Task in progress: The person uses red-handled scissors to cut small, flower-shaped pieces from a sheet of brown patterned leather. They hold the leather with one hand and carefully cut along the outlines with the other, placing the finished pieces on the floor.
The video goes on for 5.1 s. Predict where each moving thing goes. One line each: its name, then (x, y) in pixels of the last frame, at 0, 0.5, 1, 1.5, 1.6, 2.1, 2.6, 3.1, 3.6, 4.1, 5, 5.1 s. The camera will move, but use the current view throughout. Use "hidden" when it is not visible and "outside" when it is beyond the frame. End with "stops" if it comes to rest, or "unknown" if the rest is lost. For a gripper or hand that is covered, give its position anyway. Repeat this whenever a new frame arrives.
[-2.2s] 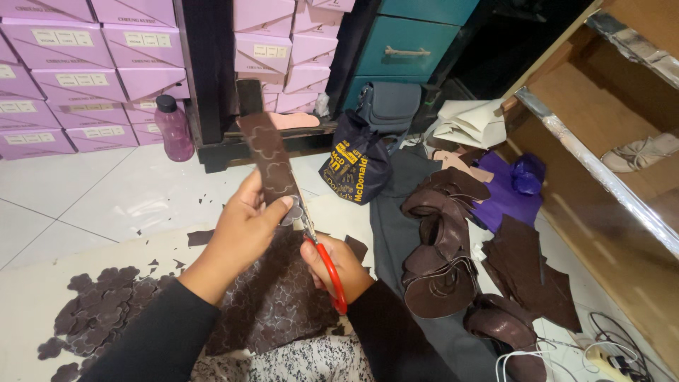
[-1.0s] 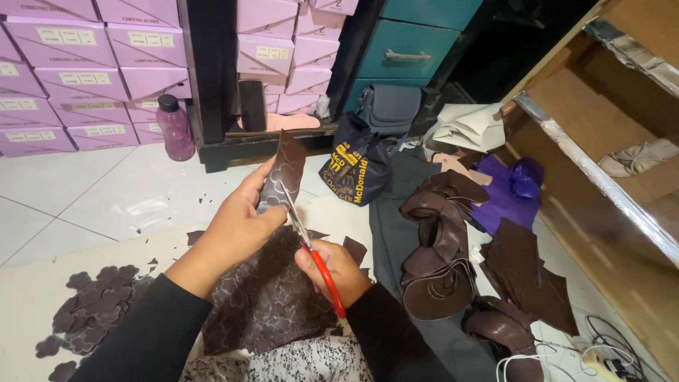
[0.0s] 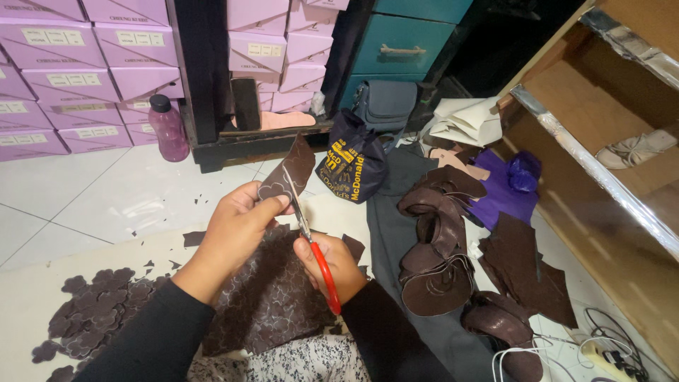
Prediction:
brown patterned leather piece: (287, 175) (288, 188) (298, 181) (287, 188) (287, 188) (284, 193) (293, 197) (303, 192) (296, 195) (300, 190) stops

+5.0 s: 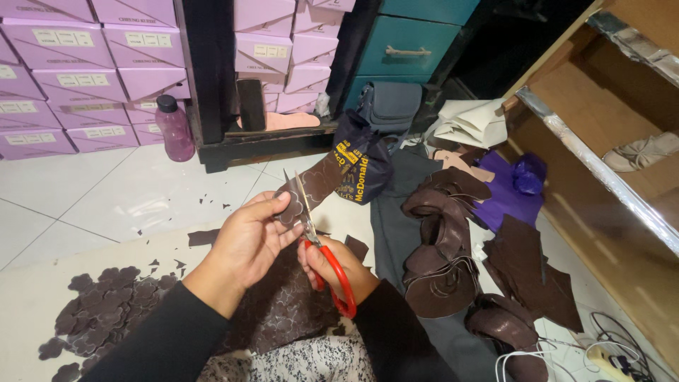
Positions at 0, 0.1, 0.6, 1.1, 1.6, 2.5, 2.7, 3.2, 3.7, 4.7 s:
brown patterned leather piece: (307, 189) (307, 189) (307, 184) (303, 185) (297, 192) (293, 193) (292, 194) (282, 200) (285, 198) (278, 193)

